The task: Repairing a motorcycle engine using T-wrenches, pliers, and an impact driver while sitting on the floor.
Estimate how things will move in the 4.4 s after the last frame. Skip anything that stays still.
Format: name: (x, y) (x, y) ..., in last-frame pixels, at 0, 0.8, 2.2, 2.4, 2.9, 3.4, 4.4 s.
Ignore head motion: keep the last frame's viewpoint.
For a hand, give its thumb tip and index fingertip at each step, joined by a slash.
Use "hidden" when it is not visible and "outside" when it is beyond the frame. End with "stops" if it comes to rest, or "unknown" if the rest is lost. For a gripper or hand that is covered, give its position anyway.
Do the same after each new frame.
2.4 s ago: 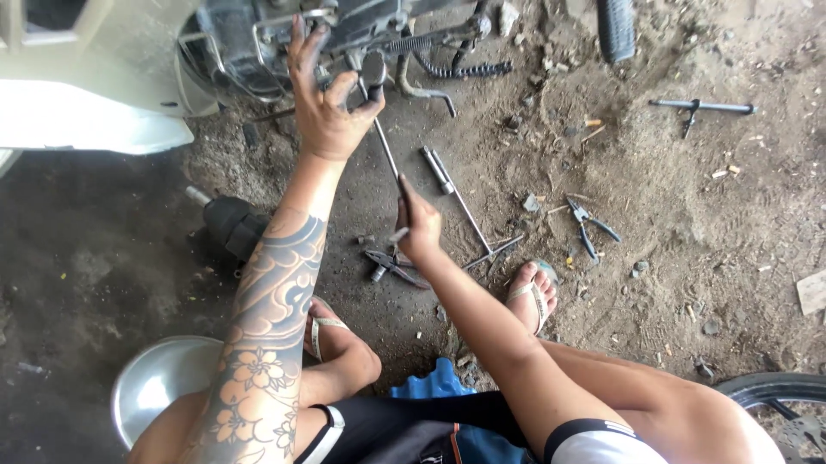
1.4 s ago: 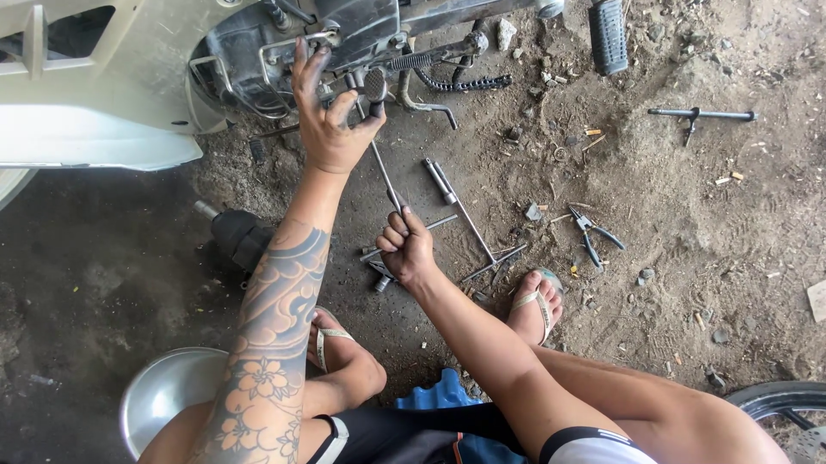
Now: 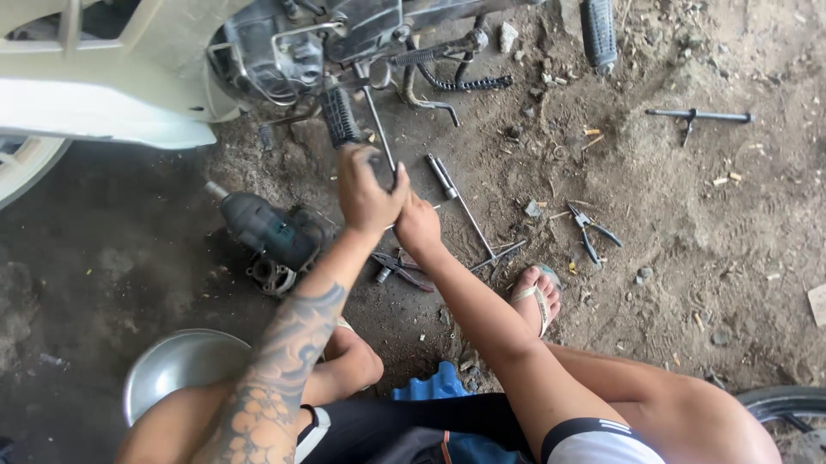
long steel T-handle socket wrench: (388, 155) (402, 155) (386, 149) (388, 145) (386, 133) (403, 142) (405, 159)
left hand: (399, 164)/(375, 151) (412, 208)/(402, 229) (405, 166)/(407, 178) (408, 171)/(403, 172) (404, 156)/(409, 167) (412, 155)/(419, 162) (416, 168)/(415, 167)
right hand: (399, 206)/(396, 187) (426, 199)/(426, 191) (397, 210)/(406, 209) (395, 206)/(404, 204) (399, 204)/(410, 198) (431, 217)/(419, 212) (423, 204)/(425, 197)

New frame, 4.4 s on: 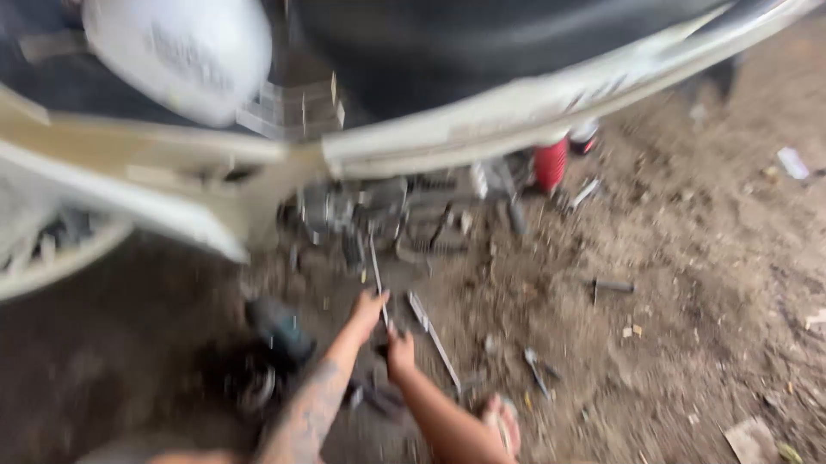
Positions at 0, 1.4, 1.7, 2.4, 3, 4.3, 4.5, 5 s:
long steel T-handle socket wrench: (379, 286) (398, 273) (410, 295) (391, 284) (396, 288) (401, 305) stops
left hand: (388, 292)/(386, 293) (412, 286)/(414, 287) (429, 308)/(421, 302) (395, 300)/(398, 286) (398, 304)/(403, 298) (365, 372)/(358, 345) (344, 393)/(336, 371) (329, 417)/(326, 403)

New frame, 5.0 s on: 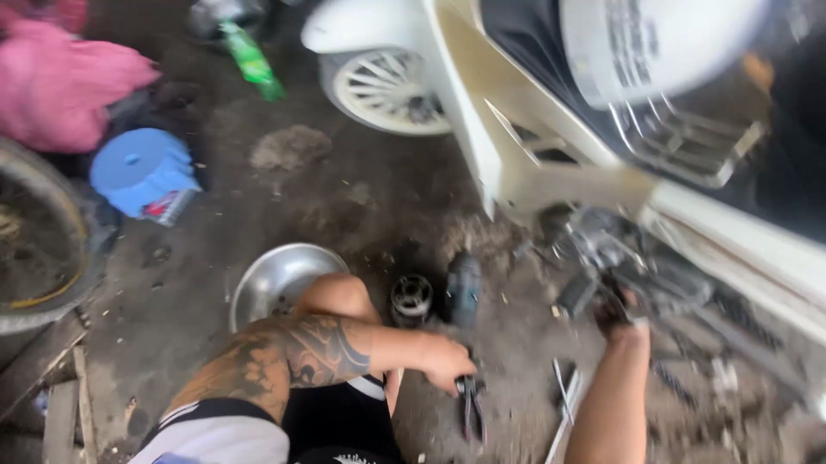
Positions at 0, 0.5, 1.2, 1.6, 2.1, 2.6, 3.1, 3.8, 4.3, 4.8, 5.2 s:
long steel T-handle socket wrench: (567, 402) (567, 402) (597, 400) (594, 325) (599, 323) (600, 317) (607, 316) (602, 313) (598, 308) stops
left hand: (449, 394)/(456, 381) (460, 415)/(488, 389) (427, 412)/(461, 384) (440, 404)/(462, 382) (425, 400)/(459, 373) (426, 394)/(455, 368) (433, 401)/(465, 376) (544, 363)/(530, 369) (529, 340)/(543, 359) (559, 374)/(542, 359) (543, 343)/(559, 372)
right hand: (619, 275)/(618, 272) (598, 389)/(606, 398) (595, 425)/(602, 436) (578, 350)/(566, 344) (576, 343)/(566, 334) (575, 339)/(561, 332) (584, 339)/(571, 333) (585, 328)/(571, 325) (589, 323)/(580, 317) (579, 325)/(582, 322) (577, 328)/(581, 325)

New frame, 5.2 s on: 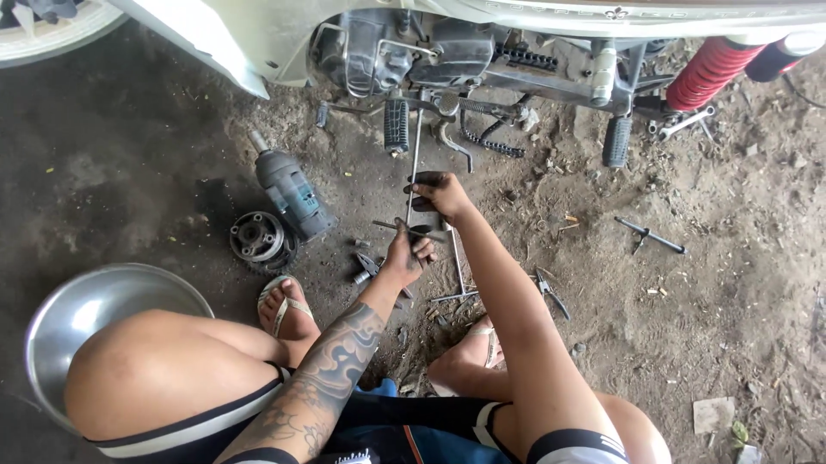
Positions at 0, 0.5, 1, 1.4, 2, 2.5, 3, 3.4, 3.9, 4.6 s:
long steel T-handle socket wrench: (414, 165) (425, 156) (423, 159) (410, 160) (415, 158) (412, 164) (410, 160) (418, 160) (414, 161) (454, 161)
left hand: (395, 217)/(420, 232) (420, 216)/(428, 221) (413, 221)/(420, 222) (393, 213)/(408, 223) (400, 209)/(415, 224) (392, 224)/(403, 226) (403, 216)/(407, 215) (419, 212)/(420, 223) (422, 221)/(415, 213) (448, 223)/(422, 217)
right hand: (412, 186)/(414, 179) (423, 177)/(419, 168) (419, 179)/(417, 166) (408, 183)/(402, 174) (413, 182)/(410, 174) (414, 185)/(410, 172) (407, 178)/(402, 162) (418, 187)/(409, 173) (407, 181)/(403, 174) (456, 173)/(450, 170)

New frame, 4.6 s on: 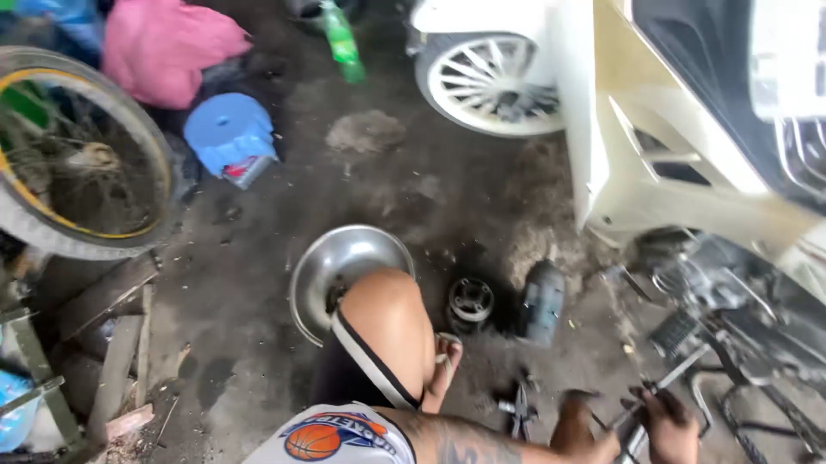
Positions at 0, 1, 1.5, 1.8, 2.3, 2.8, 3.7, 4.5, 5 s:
long steel T-handle socket wrench: (661, 384) (633, 385) (642, 385) (632, 381) (630, 377) (625, 383) (628, 399) (628, 397) (618, 394)
left hand: (623, 425)/(596, 399) (576, 422)/(584, 430) (605, 454)/(593, 420) outside/(596, 443) (601, 444)/(590, 446) (601, 425)/(596, 453) (583, 430)/(588, 432) (596, 424)/(599, 441) (588, 415)/(592, 431)
right hand: (649, 396)/(643, 389) (625, 385)/(630, 380) (642, 391)/(638, 379) (633, 387)/(630, 374) (630, 381)/(627, 368) (636, 376)/(631, 366) (651, 386)/(664, 378) (636, 376)/(660, 361) (643, 369)/(654, 357)

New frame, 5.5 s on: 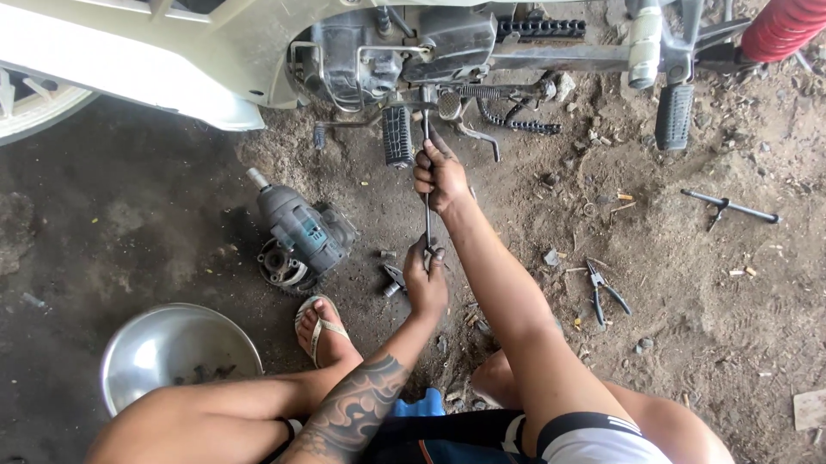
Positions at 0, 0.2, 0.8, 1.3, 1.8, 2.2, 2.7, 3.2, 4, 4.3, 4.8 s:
left hand: (444, 251)/(434, 237) (432, 248)/(435, 237) (418, 237)/(430, 235) (450, 262)/(450, 262) (435, 242)/(439, 254) (436, 249)/(422, 253) (430, 240)/(441, 242) (436, 241)/(450, 251) (416, 246)/(441, 246) (441, 262)/(422, 242) (421, 239)/(436, 244)
right hand: (428, 139)/(430, 126) (426, 138)/(427, 125) (419, 141)/(417, 128) (421, 139)/(416, 131) (423, 132)/(416, 130) (422, 134)/(415, 136) (422, 127)/(415, 128) (419, 126)/(416, 129) (422, 123)/(430, 125) (417, 124)/(426, 128) (415, 127)/(426, 128)

